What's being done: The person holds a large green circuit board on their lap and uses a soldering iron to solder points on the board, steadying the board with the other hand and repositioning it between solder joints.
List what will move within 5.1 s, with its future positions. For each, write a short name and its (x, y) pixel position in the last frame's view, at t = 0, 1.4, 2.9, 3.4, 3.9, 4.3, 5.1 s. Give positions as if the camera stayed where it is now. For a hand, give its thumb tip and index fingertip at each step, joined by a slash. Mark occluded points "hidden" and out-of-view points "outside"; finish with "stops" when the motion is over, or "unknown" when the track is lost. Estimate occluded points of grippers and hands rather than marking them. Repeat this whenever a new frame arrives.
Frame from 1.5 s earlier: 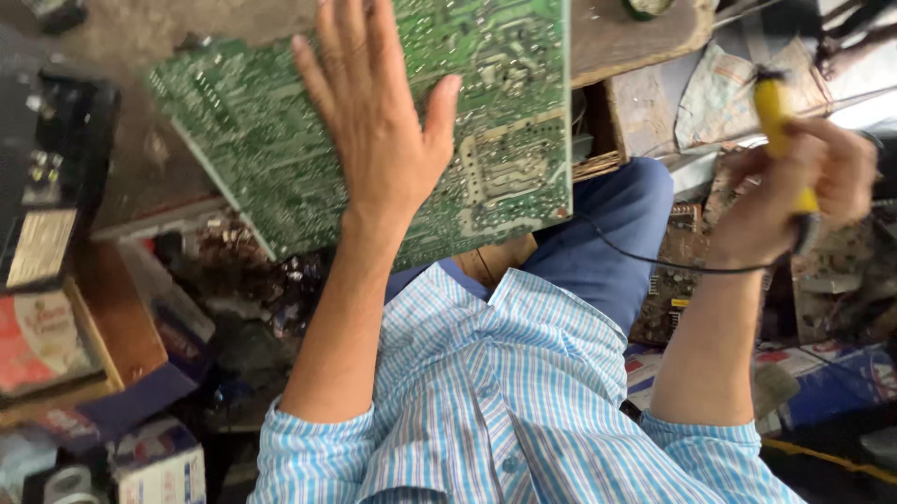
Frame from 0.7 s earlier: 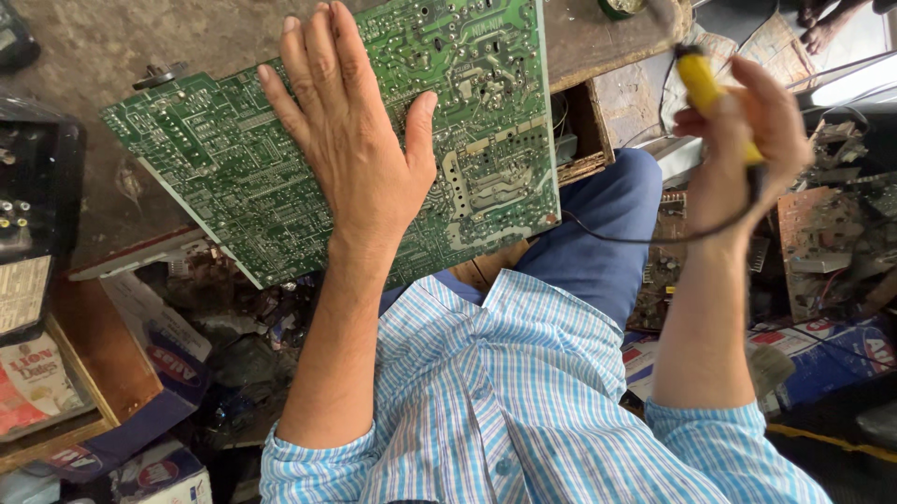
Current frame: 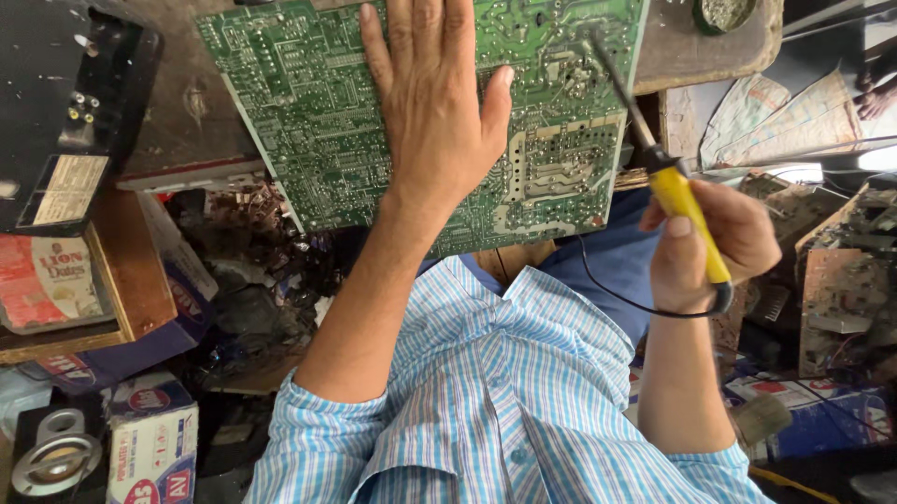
yellow-handled soldering iron: (673, 193) (627, 161) (624, 161) (653, 158) (623, 154) stops
right hand: (685, 220)/(702, 189) (647, 177)/(650, 145) (642, 179)/(643, 147) (675, 180)/(673, 149) (647, 176)/(643, 146) (639, 167)/(635, 138) (643, 170)/(636, 139)

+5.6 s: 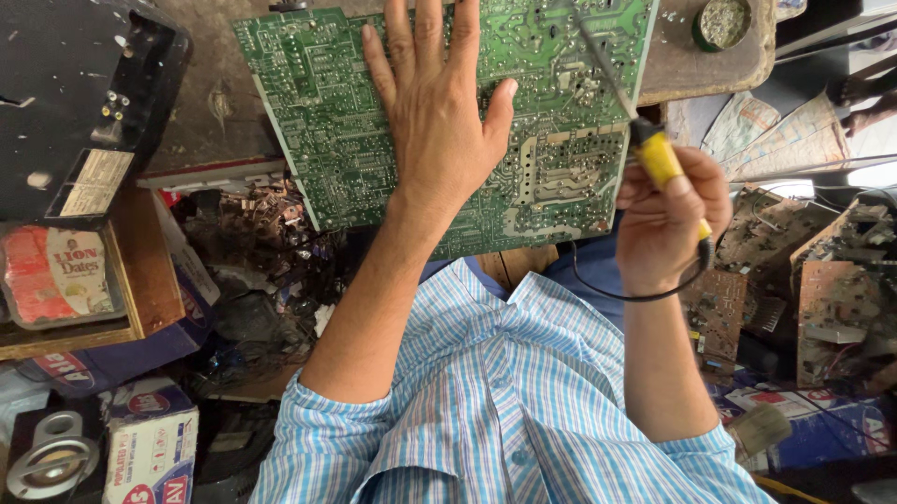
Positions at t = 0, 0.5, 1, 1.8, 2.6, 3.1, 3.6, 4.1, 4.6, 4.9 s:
yellow-handled soldering iron: (659, 160) (633, 169) (632, 165) (654, 162) (635, 153) (652, 153) (635, 154) (673, 150) (625, 153) (620, 156)
right hand: (680, 171)/(673, 148) (656, 188)/(655, 163) (656, 178)/(648, 156) (677, 183)/(677, 156) (657, 168)/(651, 145) (674, 171)/(668, 149) (656, 171)/(654, 149) (696, 172)/(687, 148) (649, 172)/(645, 151) (638, 175)/(641, 154)

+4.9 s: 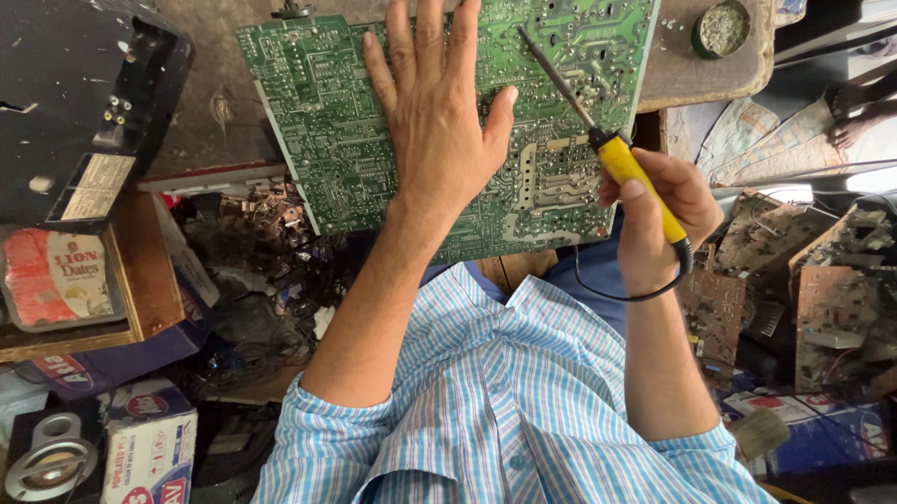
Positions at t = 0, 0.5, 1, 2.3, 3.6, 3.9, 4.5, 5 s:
large green circuit board: (453, 113) (466, 126) (457, 131) (420, 112) (436, 127) stops
yellow-handled soldering iron: (619, 161) (662, 198) (674, 212) hidden (642, 182) (651, 170) (615, 191) (616, 187)
left hand: (511, 84)/outside (519, 94)/outside (512, 97)/(468, 6) (471, 86)/outside (493, 104)/(448, 16) (491, 105)/(447, 19) (494, 102)/(449, 14) (495, 98)/(446, 10)
right hand: (637, 181)/(640, 159) (683, 216)/(680, 193) (681, 230)/(699, 212) unknown

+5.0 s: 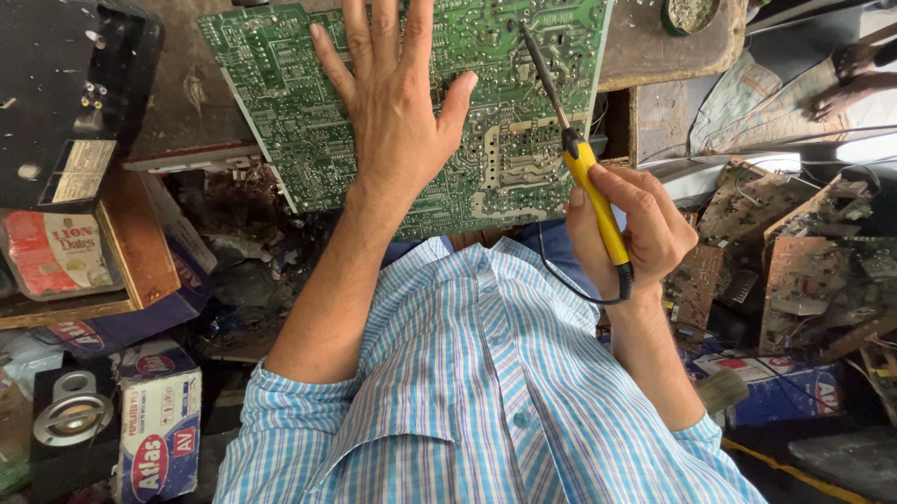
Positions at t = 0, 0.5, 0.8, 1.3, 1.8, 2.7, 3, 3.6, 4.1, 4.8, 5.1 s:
yellow-handled soldering iron: (583, 165) (617, 159) (619, 154) (620, 141) (621, 137) (636, 146) (684, 143) (725, 147) (674, 182) (680, 189) (629, 204)
right hand: (580, 185)/(598, 168) (636, 171)/(641, 157) (639, 169)/(642, 154) (646, 148)/(633, 134) (640, 141)/(637, 124) (657, 160)/(665, 152) (694, 149)/(706, 152) (731, 164)/(741, 164) (693, 222)/(700, 176) (690, 226)/(700, 186) (644, 220)/(649, 200)

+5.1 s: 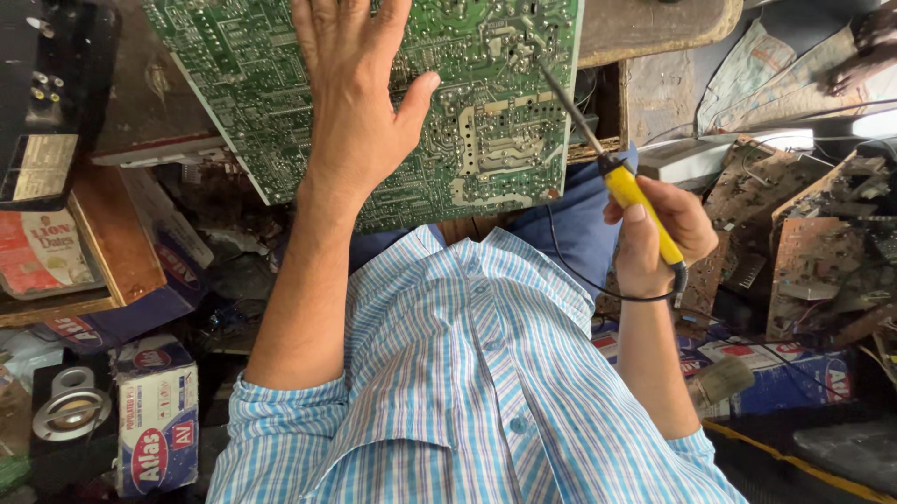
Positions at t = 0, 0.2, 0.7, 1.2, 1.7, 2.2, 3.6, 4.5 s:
yellow-handled soldering iron: (624, 188) (622, 176) (609, 179) (614, 168) (618, 169) (615, 172) (621, 182) (616, 164)
right hand: (640, 204)/(646, 183) (641, 199)/(643, 175) (619, 194)/(629, 174) (632, 186)/(627, 159) (637, 185)/(633, 165) (629, 189)/(635, 171) (631, 200)/(641, 179) (632, 182)/(636, 159)

